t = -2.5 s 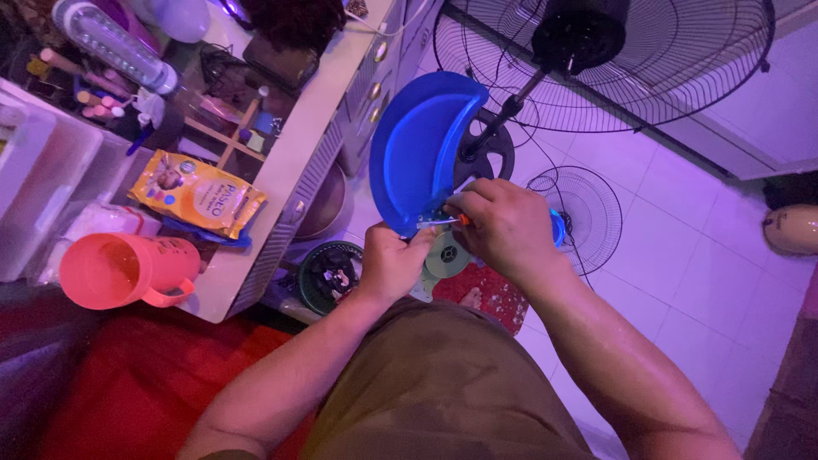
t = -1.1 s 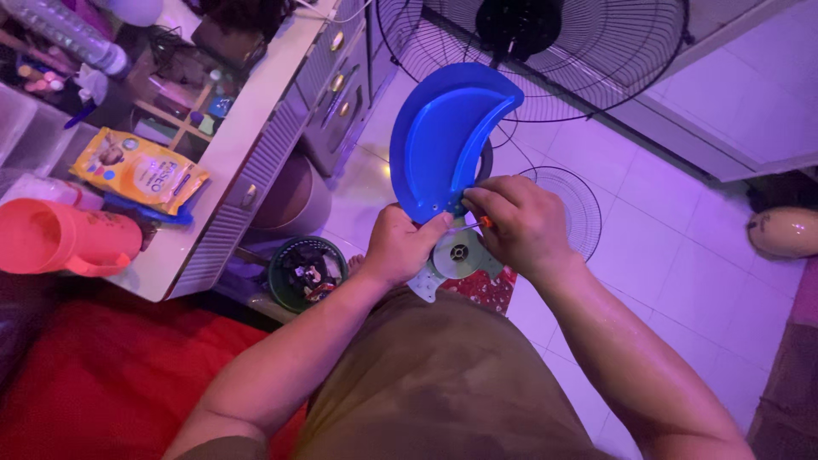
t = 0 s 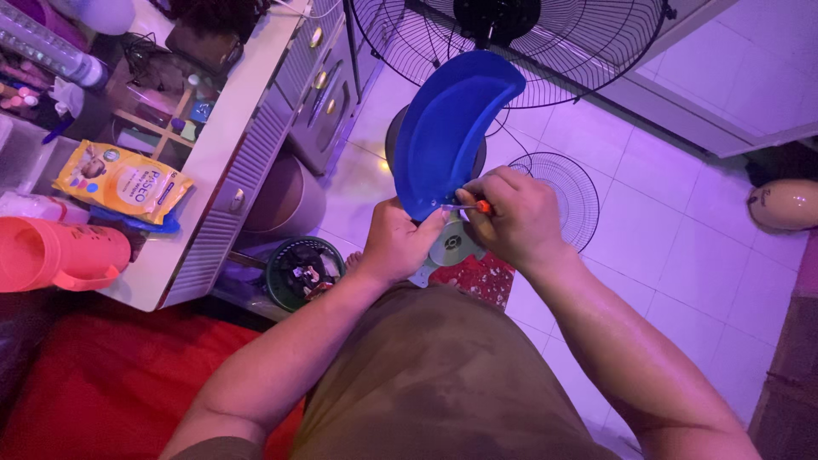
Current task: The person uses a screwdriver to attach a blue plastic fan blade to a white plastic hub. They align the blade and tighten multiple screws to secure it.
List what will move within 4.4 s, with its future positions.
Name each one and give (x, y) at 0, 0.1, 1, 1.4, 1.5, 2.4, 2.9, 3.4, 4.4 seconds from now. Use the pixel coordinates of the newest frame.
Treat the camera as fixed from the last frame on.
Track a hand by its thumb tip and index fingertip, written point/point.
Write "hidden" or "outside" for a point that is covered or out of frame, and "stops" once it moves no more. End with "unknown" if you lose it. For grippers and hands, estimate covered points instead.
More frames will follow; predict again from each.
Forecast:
blue fan blade with white hub: (444, 147) (445, 147) (394, 139) (418, 145) (420, 151) (426, 150) (427, 161) (406, 152) (439, 128)
orange-handled screwdriver: (481, 206) (482, 205) (516, 154) (467, 169) (470, 171) (465, 190) hidden hidden (487, 179)
left hand: (445, 213)/(447, 212) (445, 216)/(453, 209) (401, 192)/(418, 180) (420, 206)/(437, 186) (422, 212)/(442, 191) (422, 207)/(434, 193) (418, 211)/(426, 202) (399, 203)/(405, 192) (436, 183)/(450, 170)
right hand: (462, 199)/(472, 194) (457, 202)/(470, 192) (526, 143)/(512, 140) (468, 173)/(456, 172) (462, 178)/(456, 182) (474, 185)/(471, 184) (454, 226)/(448, 203) (463, 214)/(470, 206) (498, 180)/(488, 169)

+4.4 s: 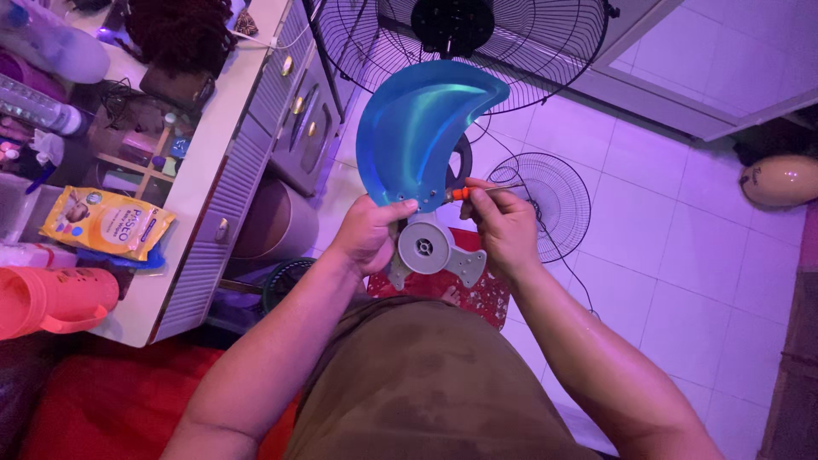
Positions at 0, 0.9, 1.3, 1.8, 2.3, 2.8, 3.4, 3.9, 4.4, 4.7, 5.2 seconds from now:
blue fan blade with white hub: (412, 148) (427, 146) (394, 130) (389, 127) (401, 127) (420, 148) (421, 149) stops
orange-handled screwdriver: (465, 193) (507, 175) (470, 217) (461, 208) (459, 209) (456, 211) (453, 210) (448, 216) stops
left hand: (413, 201)/(426, 187) (427, 204)/(437, 189) (404, 195)/(402, 211) (403, 189)/(407, 200) (403, 192)/(406, 193) (400, 192)/(402, 181) (399, 193)/(402, 176) (396, 195)/(400, 184) stops
right hand: (475, 193)/(466, 183) (497, 183)/(484, 171) (492, 236)/(488, 197) (474, 231)/(474, 205) (471, 230)/(471, 204) (468, 230)/(476, 223) (457, 228)/(472, 220) (449, 231)/(462, 220) (452, 221)/(453, 221) (448, 229)/(459, 222) (446, 226)/(460, 216)

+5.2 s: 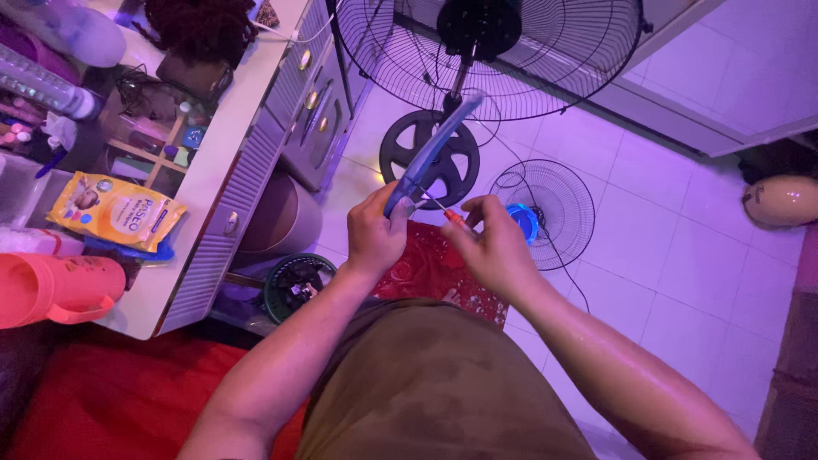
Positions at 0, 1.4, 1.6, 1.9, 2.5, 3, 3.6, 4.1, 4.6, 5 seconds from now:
blue fan blade with white hub: (428, 153) (427, 155) (429, 159) (428, 159) (426, 150) (424, 152) (428, 150) (431, 156) (426, 156) (357, 159)
orange-handled screwdriver: (451, 216) (448, 218) (448, 216) (444, 214) (450, 202) (447, 208) (446, 204) (446, 210) (442, 210) (426, 203)
left hand: (403, 199)/(404, 182) (404, 200)/(409, 189) (406, 200)/(411, 189) (403, 197)/(408, 183) (404, 193)/(403, 189) (404, 194)/(408, 181) (403, 192)/(409, 179) (402, 195)/(409, 182) (398, 195)/(404, 180) (361, 201)/(360, 204)
right hand: (454, 227)/(468, 218) (459, 220)/(454, 219) (453, 222)/(461, 208) (446, 221)/(451, 216) (455, 218)/(455, 198) (452, 211)/(451, 214) (448, 218)/(456, 210) (450, 214)/(449, 223) (451, 211)/(444, 219) (430, 211)/(427, 213)

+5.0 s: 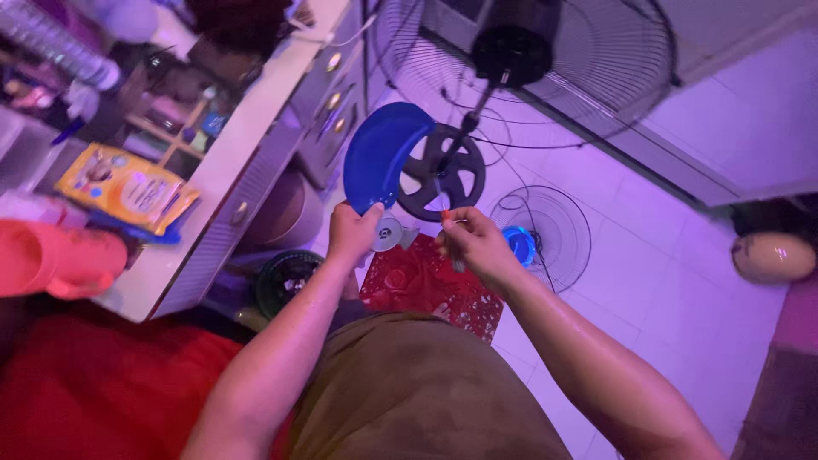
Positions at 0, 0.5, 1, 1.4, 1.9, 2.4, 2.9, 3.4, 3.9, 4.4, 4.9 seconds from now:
blue fan blade with white hub: (381, 166) (344, 217) (341, 213) (336, 211) (330, 211) (334, 175) (421, 166) (516, 189) (525, 187) (509, 181) (508, 179)
orange-handled screwdriver: (446, 216) (342, 141) (286, 112) (282, 114) (280, 115) (375, 183) (454, 222) (540, 241) (551, 245) (556, 238) (561, 232)
left hand: (380, 207)/(378, 209) (354, 246)/(358, 243) (351, 245)/(357, 245) (348, 242)/(354, 237) (343, 242)/(349, 237) (353, 223)/(358, 224) (424, 226)/(436, 225) (509, 251)/(517, 255) (514, 248)/(517, 258) (507, 236)/(510, 244) (505, 235)/(507, 244)
right hand: (449, 224)/(445, 225) (335, 154)/(336, 144) (286, 120)/(283, 109) (284, 120)/(280, 112) (279, 119)/(281, 113) (358, 191)/(365, 185) (445, 231)/(446, 219) (533, 254)/(540, 248) (541, 251)/(545, 240) (541, 240)/(545, 230) (544, 236)/(543, 227)

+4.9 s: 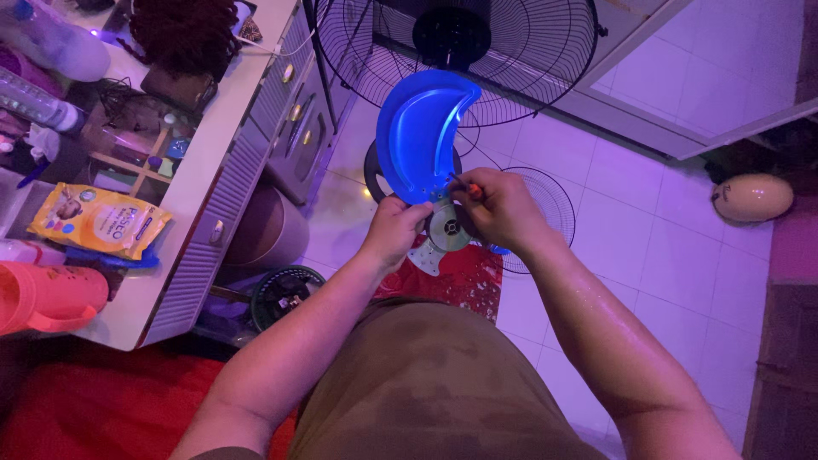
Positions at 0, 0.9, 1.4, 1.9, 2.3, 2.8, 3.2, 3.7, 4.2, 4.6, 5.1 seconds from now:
blue fan blade with white hub: (422, 146) (437, 144) (437, 147) (434, 147) (436, 144) (441, 141) (443, 144) (441, 146) (451, 149) (449, 148) (456, 144)
orange-handled screwdriver: (473, 189) (459, 193) (457, 197) (456, 201) (457, 200) (448, 204) (463, 196) (455, 203) (456, 201) (461, 202) (462, 205)
left hand: (429, 203)/(431, 211) (438, 210)/(445, 202) (439, 210)/(446, 201) (438, 210)/(447, 200) (440, 208)/(448, 199) (436, 209)/(439, 205) (438, 212)/(443, 205) (436, 211)/(443, 203) (438, 212)/(439, 205) stops
right hand: (457, 196)/(455, 186) (443, 197)/(443, 186) (440, 199)/(438, 189) (441, 203)/(440, 191) (444, 204)/(440, 189) (439, 202)/(445, 198) stops

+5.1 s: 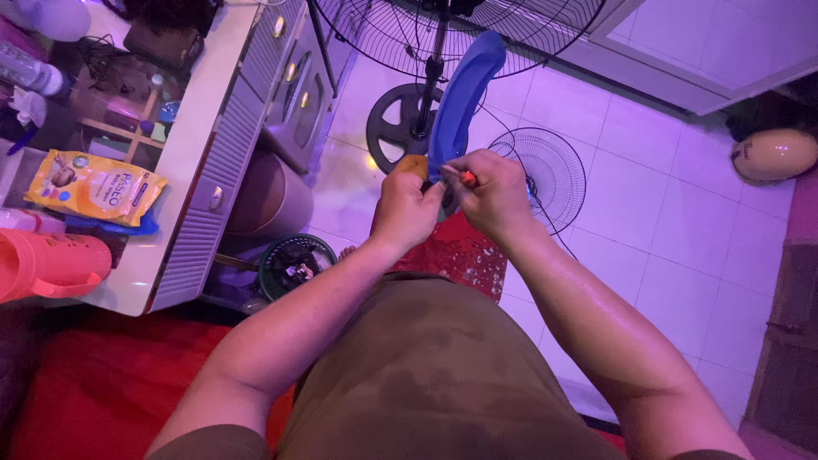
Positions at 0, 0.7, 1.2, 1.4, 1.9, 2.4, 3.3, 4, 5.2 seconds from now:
blue fan blade with white hub: (459, 111) (449, 110) (419, 103) (415, 97) (421, 96) (424, 99) (430, 104) (430, 110) (433, 115)
yellow-handled pliers: (413, 166) (407, 168) hidden hidden hidden hidden (387, 160) stops
left hand: (443, 182)/(439, 180) (441, 184)/(438, 188) (421, 168)/(427, 160) (416, 164)/(422, 161) (416, 163)/(423, 154) (416, 165)/(423, 158) (413, 168)/(417, 162) (410, 172)/(412, 172) (410, 172)/(405, 180)
right hand: (445, 173)/(451, 168) (441, 174)/(449, 166) (492, 189)/(484, 162) (491, 194)/(488, 168) (492, 191)/(486, 169) (492, 188)/(486, 168) (484, 186)/(487, 172) (472, 187)/(480, 181) (464, 197)/(474, 191)

